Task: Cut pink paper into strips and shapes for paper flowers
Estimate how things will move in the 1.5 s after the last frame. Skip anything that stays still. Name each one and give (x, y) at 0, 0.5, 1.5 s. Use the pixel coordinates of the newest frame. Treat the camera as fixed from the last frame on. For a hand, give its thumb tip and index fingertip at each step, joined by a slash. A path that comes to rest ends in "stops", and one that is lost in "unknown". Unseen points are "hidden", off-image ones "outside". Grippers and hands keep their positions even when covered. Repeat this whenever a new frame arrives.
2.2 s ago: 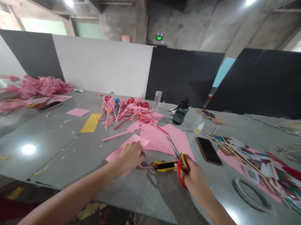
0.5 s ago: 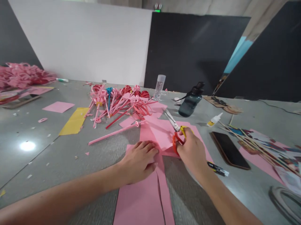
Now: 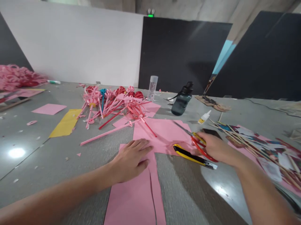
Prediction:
red and yellow scissors: (194, 137) (185, 127) (177, 131)
yellow and black utility knife: (194, 157) (187, 132) (174, 133)
left hand: (146, 160)/(154, 147) (146, 160)/(154, 148) (138, 155)/(142, 152)
right hand: (191, 148)/(194, 143) (185, 134)/(188, 132) (173, 137)/(177, 133)

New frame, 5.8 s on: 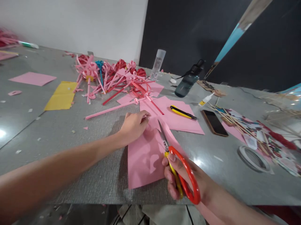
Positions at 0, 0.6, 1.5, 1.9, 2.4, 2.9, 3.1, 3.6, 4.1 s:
red and yellow scissors: (170, 153) (173, 152) (179, 148) (174, 145) (190, 125) (179, 121) (177, 122) (178, 123) (183, 121)
pink paper sheet with a cut edge: (147, 153) (150, 152) (151, 155) (152, 157) (149, 160) (140, 166) (139, 168) (137, 171) (138, 168)
pink paper strip: (173, 139) (173, 139) (173, 139) (173, 139) (173, 139) (181, 145) (182, 145) (176, 153) (179, 153)
left hand: (146, 118)/(151, 117) (146, 118)/(151, 117) (149, 117)/(153, 117) (149, 119)/(152, 120) (151, 119)/(153, 122) (157, 133)/(158, 135) (155, 129)/(158, 128) (150, 129)/(155, 130) (150, 130)/(156, 131)
right hand: (168, 150)/(164, 165) (177, 153)/(172, 168) (185, 151)/(183, 165) (171, 152)/(175, 158) (179, 137)/(185, 135) (173, 128)/(177, 127) (173, 130)/(177, 129) (170, 130)/(176, 129) (173, 128)/(179, 128)

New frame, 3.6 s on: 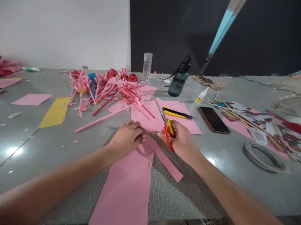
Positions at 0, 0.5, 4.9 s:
red and yellow scissors: (167, 126) (170, 124) (189, 118)
pink paper sheet with a cut edge: (127, 181) (128, 179) (147, 172)
right hand: (159, 134)/(165, 133) (160, 132)/(167, 131) (192, 122)/(188, 119)

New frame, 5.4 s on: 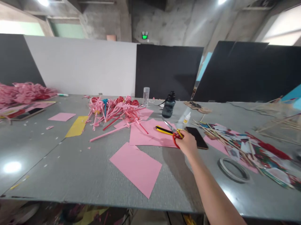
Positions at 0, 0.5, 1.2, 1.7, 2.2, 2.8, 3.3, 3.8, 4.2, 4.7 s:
red and yellow scissors: (175, 133) (173, 136) (170, 141) stops
yellow and black utility knife: (164, 131) (164, 131) (164, 131) (165, 127) (170, 118) (172, 121) (161, 131) (145, 139) (138, 142) (135, 150)
pink paper sheet with a cut edge: (137, 167) (137, 167) (137, 167) (142, 166) (151, 165) (148, 171) (144, 159) stops
right hand: (178, 136)/(177, 134) (177, 140)/(172, 136) (174, 137)/(172, 139) (169, 131)/(168, 130) (171, 121)/(172, 120) (170, 121)/(174, 119) (166, 135)/(172, 135) (156, 148)/(158, 145) (153, 152)/(152, 151) (143, 162)/(143, 161)

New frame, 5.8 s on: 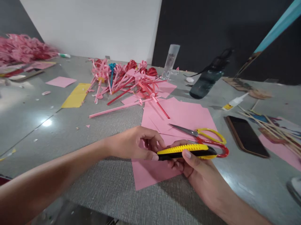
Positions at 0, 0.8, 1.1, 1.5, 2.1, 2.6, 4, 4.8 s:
yellow and black utility knife: (186, 152) (189, 156) (192, 148) (187, 150) (187, 149) (191, 149) (183, 149) (183, 149)
left hand: (157, 159)/(164, 150) (143, 111)/(146, 110) (146, 90)/(147, 91) (145, 92)/(148, 92) (146, 92)/(148, 93) (160, 107)/(155, 109) (147, 90)/(145, 94) (147, 92)/(146, 94)
right hand: (183, 151)/(177, 147) (192, 146)/(184, 146) (196, 138)/(190, 142) (191, 141)/(183, 143) (191, 139)/(185, 142) (194, 140)/(187, 145) (182, 140)/(175, 143) (181, 140)/(175, 143)

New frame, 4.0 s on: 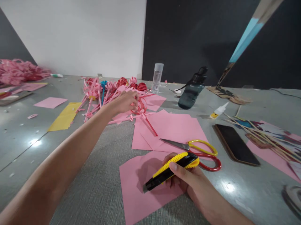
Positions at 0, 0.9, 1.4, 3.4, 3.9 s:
yellow and black utility knife: (172, 170) (172, 169) (172, 169) (160, 169) (161, 168)
left hand: (136, 106)/(135, 109) (136, 107)/(136, 109) (136, 109)/(134, 111) (120, 105)/(119, 108) (122, 108)/(122, 108)
right hand: (170, 161)/(165, 162) (168, 161)/(165, 162) (168, 161)/(164, 162) (166, 166)/(161, 157) (169, 163)/(166, 153)

